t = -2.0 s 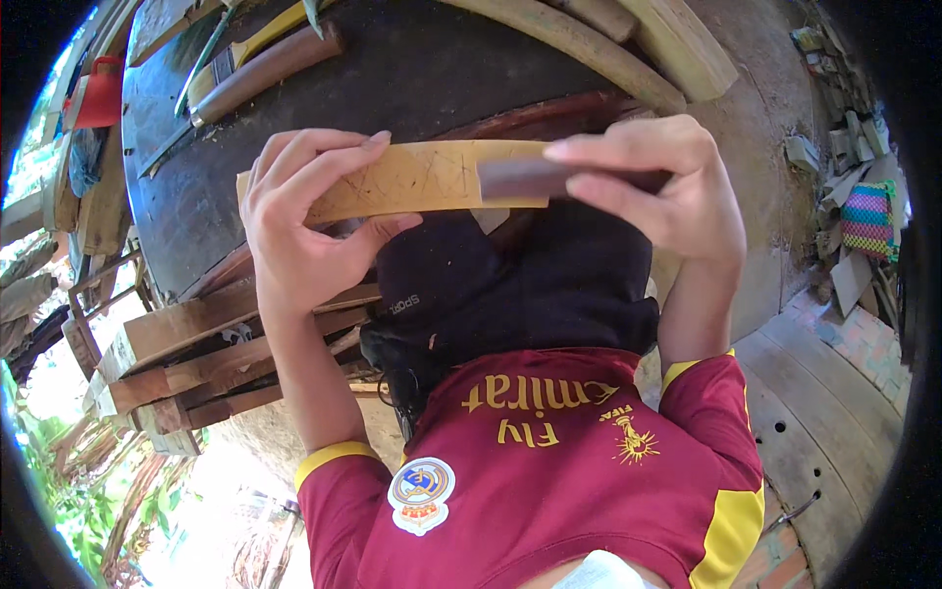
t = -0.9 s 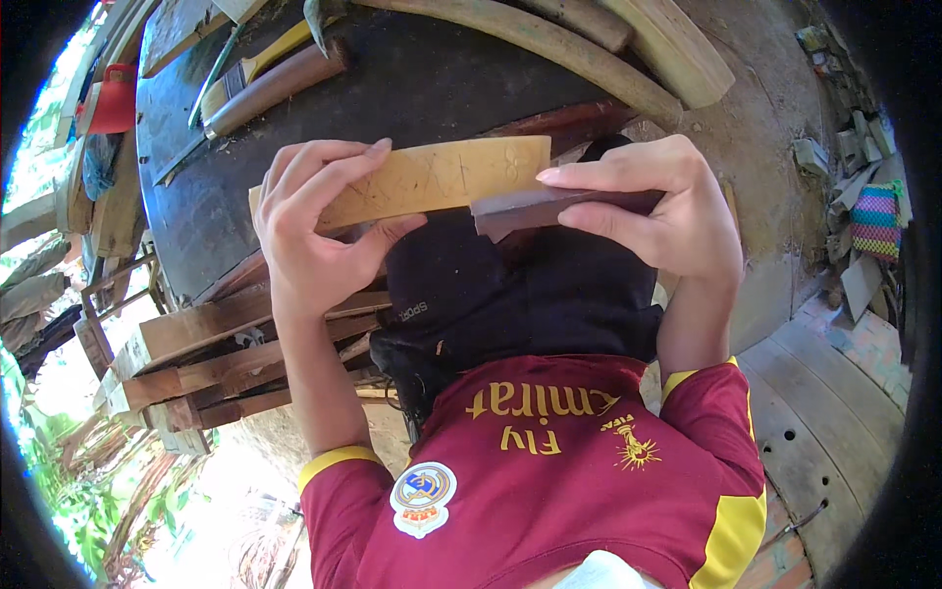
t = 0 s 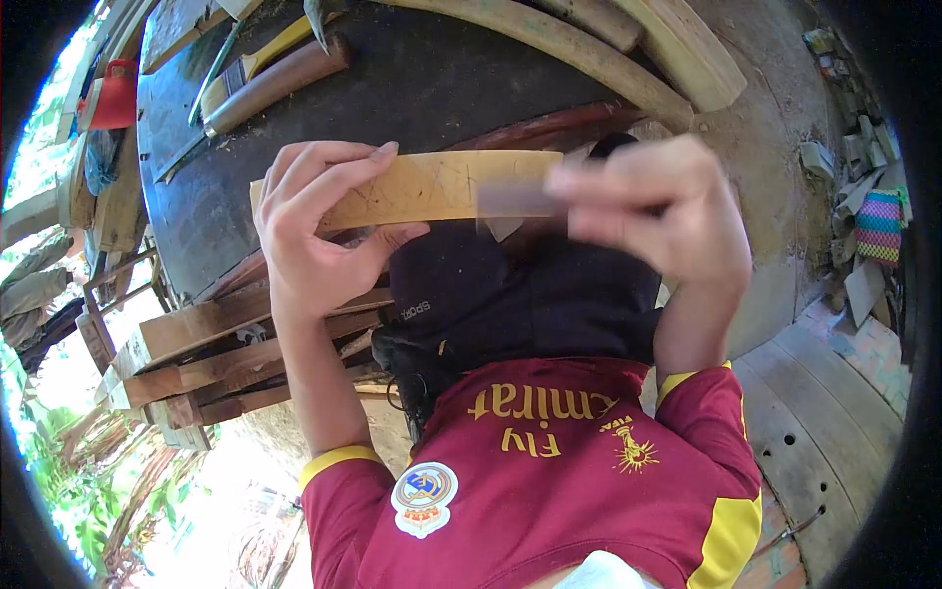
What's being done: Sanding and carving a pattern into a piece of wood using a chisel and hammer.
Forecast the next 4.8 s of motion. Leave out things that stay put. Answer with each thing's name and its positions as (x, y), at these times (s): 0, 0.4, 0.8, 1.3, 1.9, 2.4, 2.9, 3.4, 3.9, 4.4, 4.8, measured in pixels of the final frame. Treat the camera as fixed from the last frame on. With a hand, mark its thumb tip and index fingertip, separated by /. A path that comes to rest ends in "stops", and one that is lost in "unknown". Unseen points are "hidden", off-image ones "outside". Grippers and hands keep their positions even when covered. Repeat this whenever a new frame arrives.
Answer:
flat yellow wooden plank: (412, 187) (396, 147) (388, 142) (386, 149) (378, 152) (389, 161) (391, 162) (374, 177) (372, 178) (387, 160) (410, 180)
folded brown sandpaper: (552, 200) (593, 129) (456, 158) (484, 105) (468, 155) (410, 201) (405, 198) (487, 103) (408, 142) (335, 234) (527, 82)
left hand: (413, 225)/(393, 152) (415, 176)/(372, 121) (410, 168)/(369, 118) (416, 166)/(372, 115) (398, 174)/(336, 127) (378, 223)/(293, 209) (378, 223)/(291, 207) (361, 244)/(280, 223) (354, 248)/(271, 227) (352, 249)/(280, 221) (353, 266)/(312, 249)
right hand: (575, 203)/(558, 156) (597, 175)/(595, 117) (501, 182)/(484, 119) (506, 178)/(488, 120) (485, 185)/(468, 129) (454, 203)/(439, 158) (458, 206)/(437, 162) (490, 118)/(486, 69) (444, 180)/(426, 132) (377, 261)/(349, 214) (523, 119)/(527, 64)

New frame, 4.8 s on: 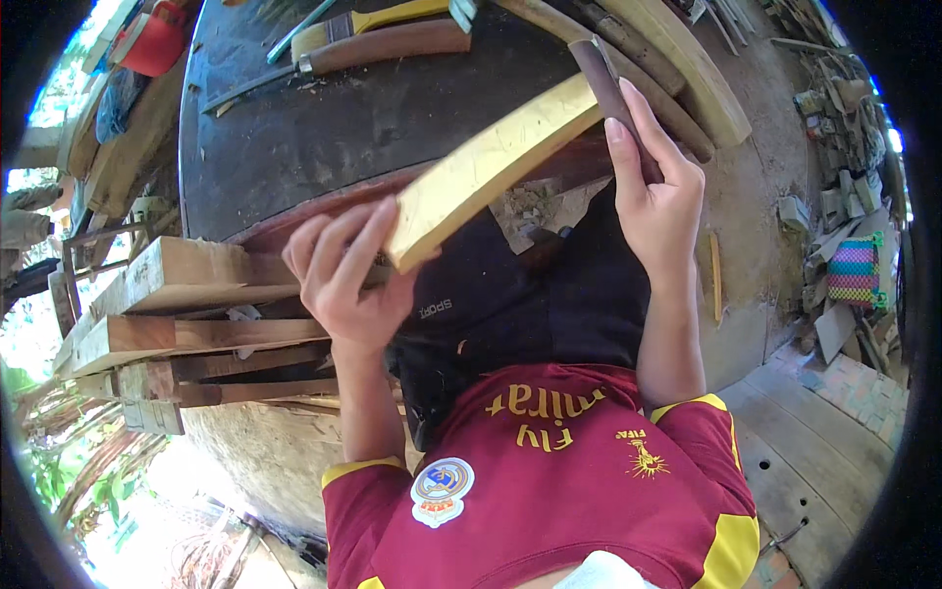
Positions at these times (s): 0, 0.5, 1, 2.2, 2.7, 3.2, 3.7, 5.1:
folded brown sandpaper: (612, 103) (638, 103) (617, 107) (538, 101) (514, 139) (510, 208) (503, 235) (511, 240)
left hand: (416, 236)/(387, 206) (435, 244)/(410, 235) (441, 242)/(420, 235) (436, 244)/(419, 244) (440, 245)/(422, 244) (445, 243)/(426, 240) (448, 243)/(430, 240) (460, 249)/(445, 246)
right hand: (606, 129)/(613, 90) (618, 134)/(618, 95) (610, 137)/(606, 99) (580, 148)/(563, 111) (569, 186)/(547, 152) (571, 184)/(545, 151) (569, 179)/(551, 158) (587, 171)/(568, 152)

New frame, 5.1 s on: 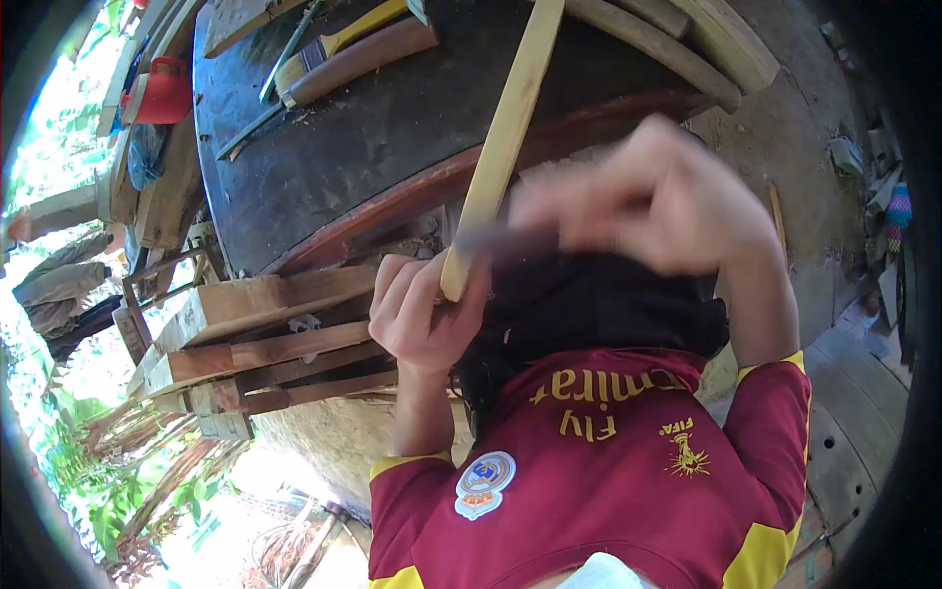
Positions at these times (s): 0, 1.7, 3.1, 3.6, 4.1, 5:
flat yellow wooden plank: (502, 143) (483, 139) (494, 151) (488, 156) (490, 160) (502, 152)
folded brown sandpaper: (515, 240) (614, 113) (491, 137) (483, 142) (520, 54) (494, 201)
left hand: (477, 248)/(457, 250) (455, 266)/(398, 228) (489, 283)/(411, 254) (489, 300)/(407, 270) (489, 300)/(408, 273) (498, 300)/(415, 273)
right hand: (588, 152)/(564, 133) (621, 161)/(613, 107) (568, 148)/(533, 108) (563, 208)/(501, 185) (578, 192)/(512, 159) (562, 197)/(530, 182)

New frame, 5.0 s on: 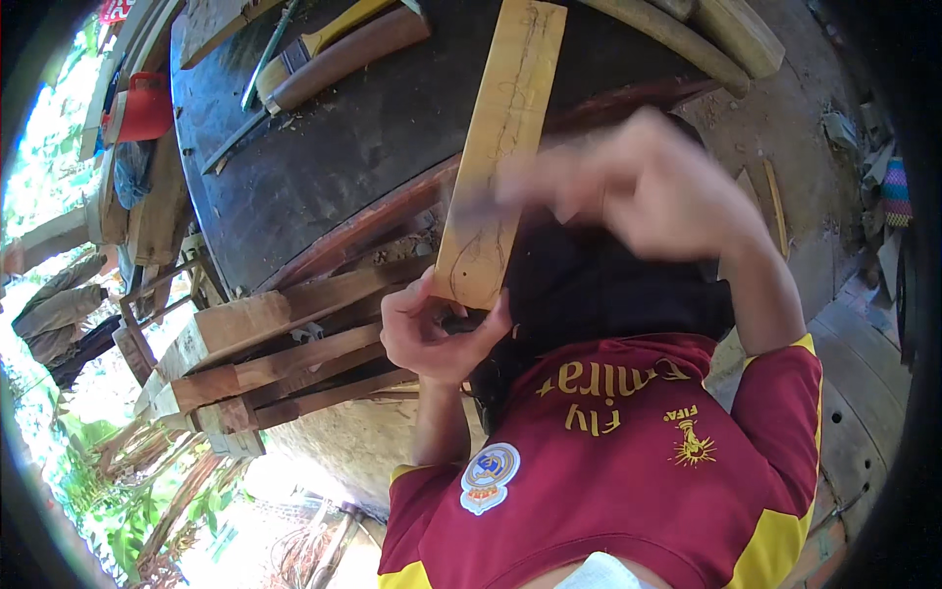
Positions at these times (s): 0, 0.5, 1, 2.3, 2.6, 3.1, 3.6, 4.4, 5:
flat yellow wooden plank: (502, 147) (502, 144) (499, 147) (495, 154) (498, 157) (475, 148) (487, 153) (517, 143) (571, 149)
folded brown sandpaper: (500, 202) (487, 175) (486, 195) (563, 45) (608, 102) (537, 199) (543, 36) (590, 130) (698, 153)
left hand: (508, 301)/(420, 280) (504, 296)/(426, 280) (505, 302)/(422, 281) (502, 293)/(425, 275) (507, 313)/(416, 274) (451, 279)/(417, 265) (466, 283)/(442, 271) (503, 270)/(493, 248) (601, 280)/(586, 256)
right hand: (571, 195)/(537, 180) (572, 162)/(512, 137) (579, 193)/(525, 177) (596, 179)/(521, 145) (632, 165)/(605, 90) (583, 272)/(563, 215) (597, 148)/(560, 86) (616, 191)/(619, 130) (707, 192)/(725, 149)

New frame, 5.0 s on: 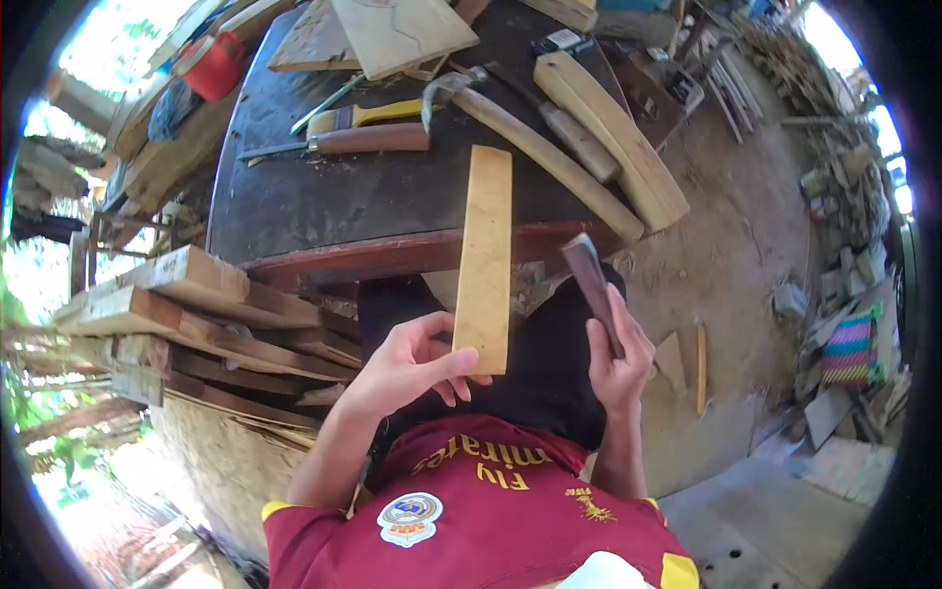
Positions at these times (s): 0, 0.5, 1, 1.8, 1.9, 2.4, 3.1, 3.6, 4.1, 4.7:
flat yellow wooden plank: (486, 258) (440, 287) (375, 278) (359, 260) (361, 258) (371, 245) (331, 243) stops
folded brown sandpaper: (593, 287) (636, 261) (601, 224) (583, 120) (564, 76) (498, 86) stops
thick wooden block: (615, 135) (615, 135) (615, 135) (615, 135) (615, 135) (615, 135) (615, 135) (615, 135) (606, 125) (677, 113)
left hand: (476, 351)/(475, 340) (470, 406)/(472, 363) (445, 369)/(448, 338) (431, 329)/(431, 301) (434, 321)/(436, 296) (442, 290)/(444, 286) (417, 234)/(383, 198) (388, 229)/(356, 197) stops
right hand: (592, 318)/(612, 284) (641, 297)/(652, 258) (609, 261)/(609, 222) (569, 151)/(582, 99) (555, 134)/(580, 70) (550, 259)/(586, 208) (529, 305)/(529, 284) (559, 297)/(564, 274) (634, 165)/(657, 145) (695, 163)/(708, 144)

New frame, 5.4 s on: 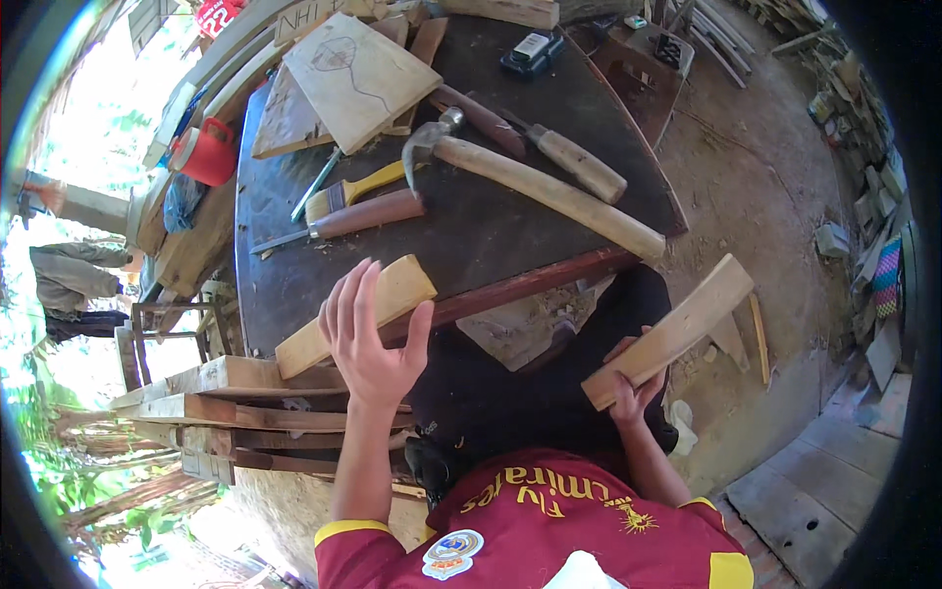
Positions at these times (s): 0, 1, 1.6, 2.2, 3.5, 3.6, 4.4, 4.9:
thick wooden block: (670, 333) (665, 310) (666, 310) (662, 304) (659, 305) (660, 305) (669, 299) (738, 328)
wide chisel with pale wooden handle: (564, 153) (564, 153) (564, 153) (564, 153) (560, 152) (566, 156) (507, 268) (454, 287)
left hand: (425, 300)/(382, 263) (568, 218)/(562, 171) (420, 184)/(394, 158) (299, 206)/(310, 178) (516, 154)/(528, 121) (542, 164)/(556, 133) (644, 288)/(662, 240) (561, 283)/(534, 226)
right hand: (612, 373)/(648, 327) (633, 344)/(648, 319) (627, 343)/(648, 319) (626, 340)/(650, 316) (619, 339)/(648, 314) (620, 338)/(648, 312) (635, 331)/(656, 306) (687, 348)/(720, 319)

